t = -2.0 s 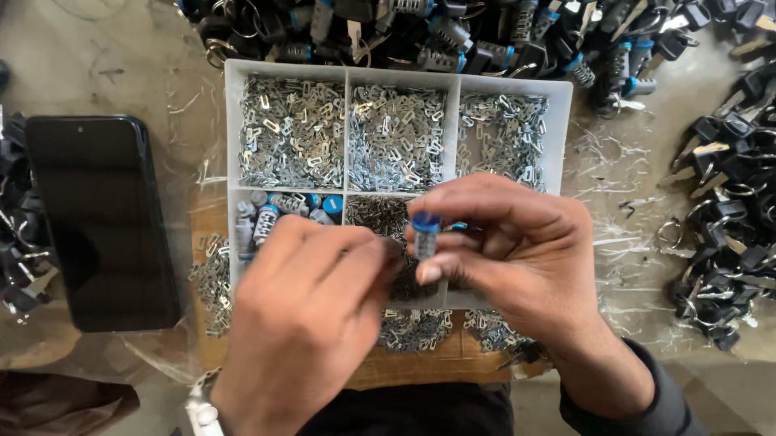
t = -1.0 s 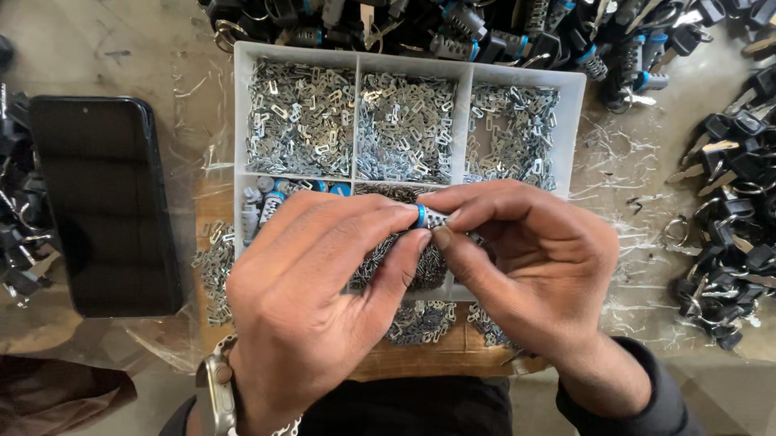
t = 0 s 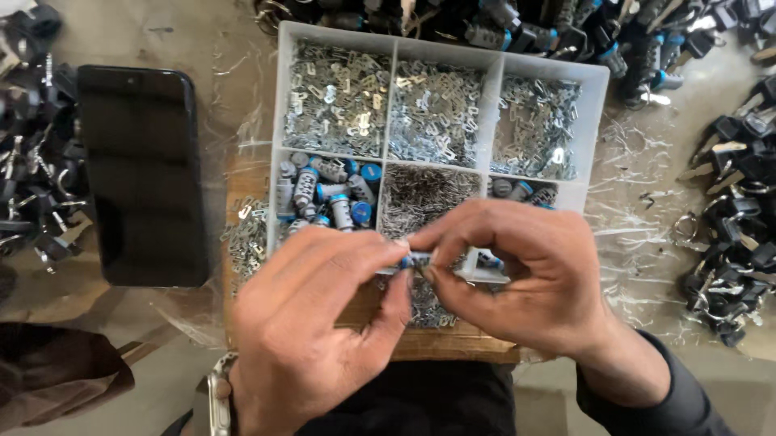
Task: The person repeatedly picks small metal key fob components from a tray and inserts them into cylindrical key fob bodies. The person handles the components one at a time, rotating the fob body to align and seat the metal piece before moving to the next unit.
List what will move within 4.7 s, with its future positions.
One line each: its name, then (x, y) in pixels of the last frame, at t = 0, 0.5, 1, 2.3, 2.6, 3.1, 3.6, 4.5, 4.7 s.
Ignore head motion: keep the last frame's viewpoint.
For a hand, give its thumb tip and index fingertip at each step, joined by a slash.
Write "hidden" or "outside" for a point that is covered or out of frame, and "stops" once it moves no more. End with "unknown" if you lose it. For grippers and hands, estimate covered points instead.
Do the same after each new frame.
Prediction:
grey lock cylinder with blue cap: (416, 260) (355, 315) (366, 430) (301, 318) (303, 319) (298, 315) (335, 318) (465, 188) (463, 191)
left hand: (403, 269)/(394, 242) (340, 319)/(323, 302) (368, 424)/(365, 399) (273, 337)/(277, 320) (277, 340)/(277, 320) (278, 341)/(275, 327) (308, 321)/(289, 308) (410, 217)/(406, 199) (433, 208)/(425, 191)
right hand: (441, 276)/(448, 265) (382, 321)/(383, 301) (376, 435)/(388, 423) (315, 323)/(319, 327) (316, 324)/(322, 327) (320, 325)/(319, 328) (360, 336)/(364, 291) (463, 208)/(473, 166) (467, 209)/(477, 168)

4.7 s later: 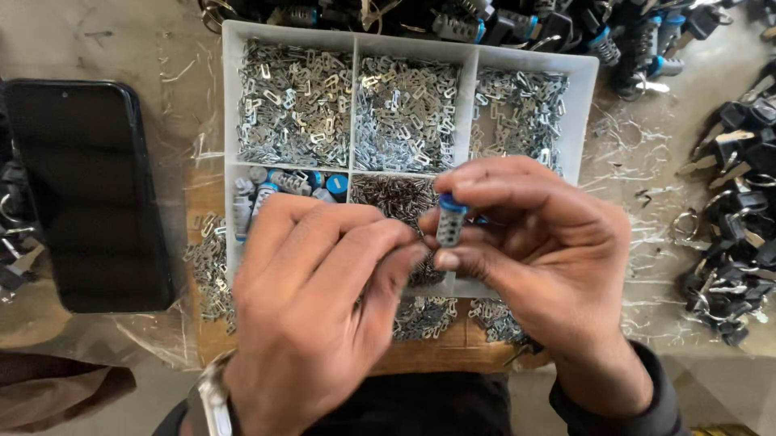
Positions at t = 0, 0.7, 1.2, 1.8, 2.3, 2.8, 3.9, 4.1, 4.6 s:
grey lock cylinder with blue cap: (450, 222) (459, 234) (456, 238) (450, 243) (444, 259) (455, 224) (446, 243) (451, 228) (455, 220)
left hand: (410, 248)/(397, 232) (458, 249)/(436, 231) (427, 248)/(419, 231) (432, 240)/(419, 230) (448, 266)/(417, 249) (425, 257)/(414, 244) (415, 276)/(401, 265) (455, 280)/(442, 264) (363, 406)/(350, 407)
right hand: (455, 241)/(466, 194) (450, 256)/(472, 232) (459, 251)/(476, 222) (454, 256)/(472, 226) (437, 275)/(446, 240) (458, 246)/(475, 206) (449, 257)/(459, 226) (460, 243)/(468, 198) (461, 243)/(470, 200)

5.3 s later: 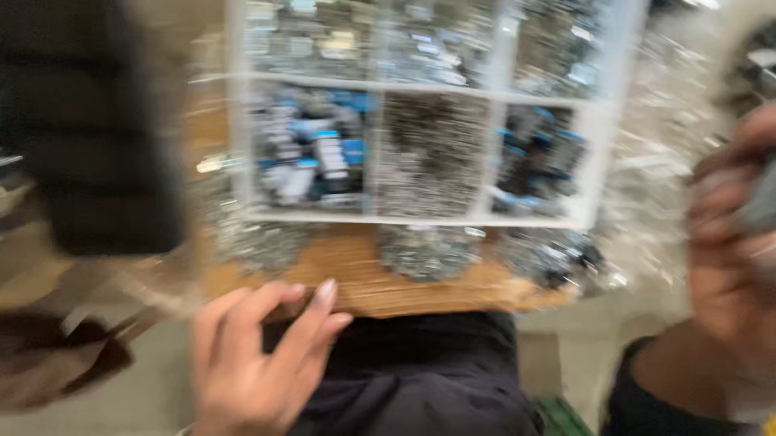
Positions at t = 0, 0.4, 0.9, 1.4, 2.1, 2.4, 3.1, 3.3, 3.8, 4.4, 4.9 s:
grey lock cylinder with blue cap: (761, 200) (529, 385) (491, 374) (459, 379) (483, 362) (479, 357) (504, 373) (486, 356) (488, 352) (544, 367) (514, 368)
left hand: (327, 322)/(321, 303) (427, 367)/(422, 358) (462, 382)/(479, 369) (449, 401)/(429, 369) (431, 338)/(433, 334) (466, 382)/(483, 365) (417, 333)/(433, 329) (405, 331)/(417, 326) (492, 357)/(494, 345) (504, 324)/(498, 283) (480, 318)/(498, 299)
right hand: (669, 223)/(722, 158) (516, 416)/(540, 365) (488, 399)/(498, 353) (464, 413)/(465, 369) (479, 390)/(490, 341) (479, 383)/(483, 335) (501, 395)/(512, 349) (485, 381)/(493, 327) (491, 378)/(496, 329) (545, 398)/(549, 343) (510, 392)/(521, 343)

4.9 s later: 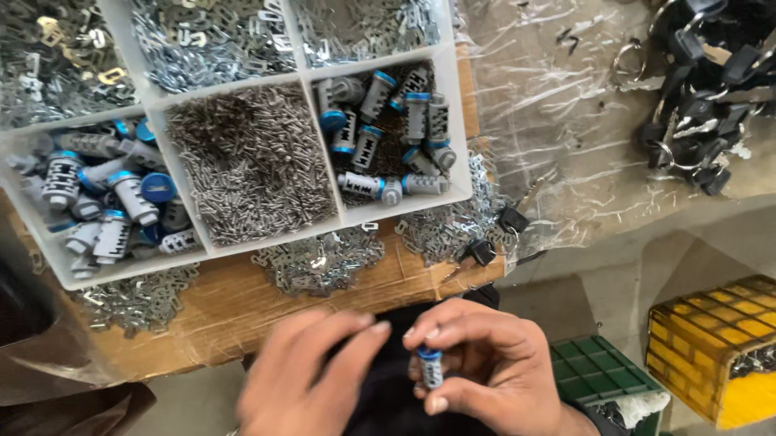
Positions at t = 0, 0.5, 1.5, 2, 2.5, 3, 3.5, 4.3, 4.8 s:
grey lock cylinder with blue cap: (430, 368) (390, 364) (454, 362) (439, 362) (407, 355) (437, 387) (582, 296) (335, 354) (401, 394)
black-headed keys on a ring: (497, 236) (497, 236) (497, 236) (497, 236) (497, 236) (497, 236) (497, 236) (264, 356) (382, 400)
left hand: (369, 329)/(372, 308) (373, 403)/(371, 391) (365, 306)/(365, 255) (374, 324)/(368, 279) (382, 374)/(363, 372) (400, 381)/(395, 338) (458, 316)/(471, 276) (267, 363)/(240, 350) (392, 386)/(372, 373)
right hand: (431, 395)/(434, 340) (394, 391)/(391, 337) (462, 399)/(454, 329) (442, 394)/(437, 333) (410, 387)/(411, 330) (456, 418)/(446, 370) (605, 307)/(604, 271) (337, 362)/(345, 333) (392, 406)/(396, 373)

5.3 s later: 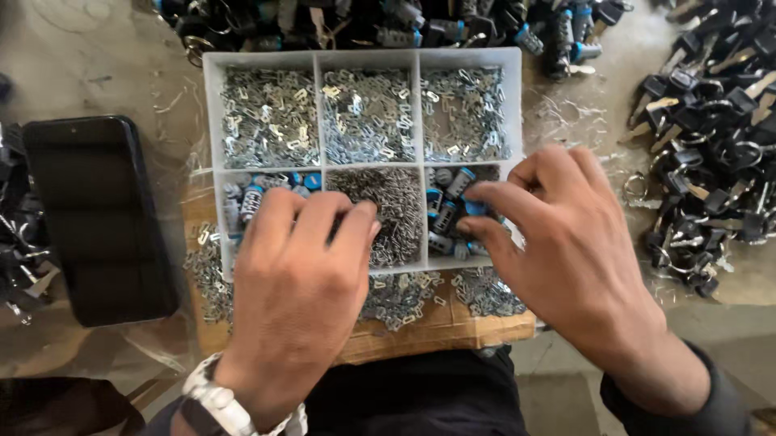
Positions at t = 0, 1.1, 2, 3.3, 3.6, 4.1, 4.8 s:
grey lock cylinder with blue cap: (475, 207) (408, 200) (418, 178) (412, 200) (418, 176) (406, 193) (412, 183)
left hand: (371, 236)/(363, 220) (389, 183)/(377, 169) (375, 201)/(365, 175) (398, 198)/(370, 187) (364, 216)/(364, 185) (379, 180)/(350, 173) (376, 214)/(374, 172)
right hand: (473, 228)/(482, 190) (415, 214)/(419, 187) (419, 204)/(431, 159) (405, 211)/(421, 188) (418, 203)/(432, 157) (404, 214)/(421, 180) (407, 199)/(427, 162)

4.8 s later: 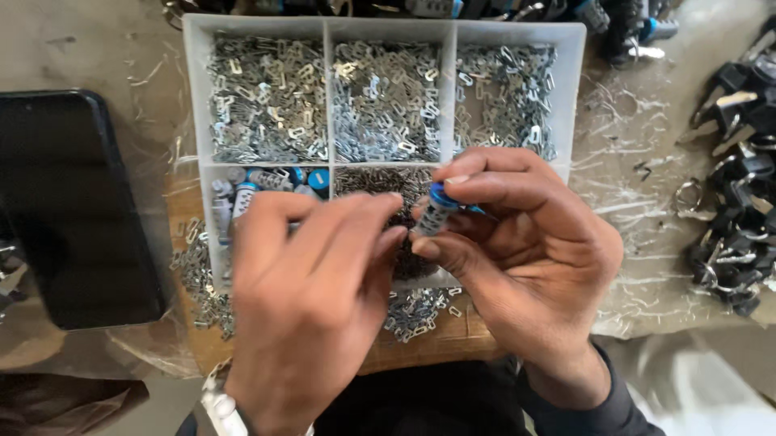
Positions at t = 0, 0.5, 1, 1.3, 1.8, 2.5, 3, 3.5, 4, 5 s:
grey lock cylinder with blue cap: (435, 211) (439, 209) (438, 204) (440, 205) (425, 220) (411, 227) (440, 206) (436, 222) (441, 231) (427, 229)
left hand: (390, 244)/(392, 200) (390, 216)/(366, 194) (379, 250)/(384, 208) (399, 226)/(390, 204) (398, 246)/(388, 225) (402, 249)/(383, 235) (392, 241)/(380, 216) (409, 242)/(387, 231) (400, 238)/(383, 227) (405, 234)/(382, 214)
right hand: (429, 228)/(456, 187) (429, 232)/(457, 193) (436, 232)/(469, 179) (431, 229)/(462, 176) (427, 236)/(443, 203) (420, 234)/(420, 211) (434, 233)/(461, 185) (429, 236)/(457, 196) (427, 246)/(460, 207) (433, 240)/(449, 199)

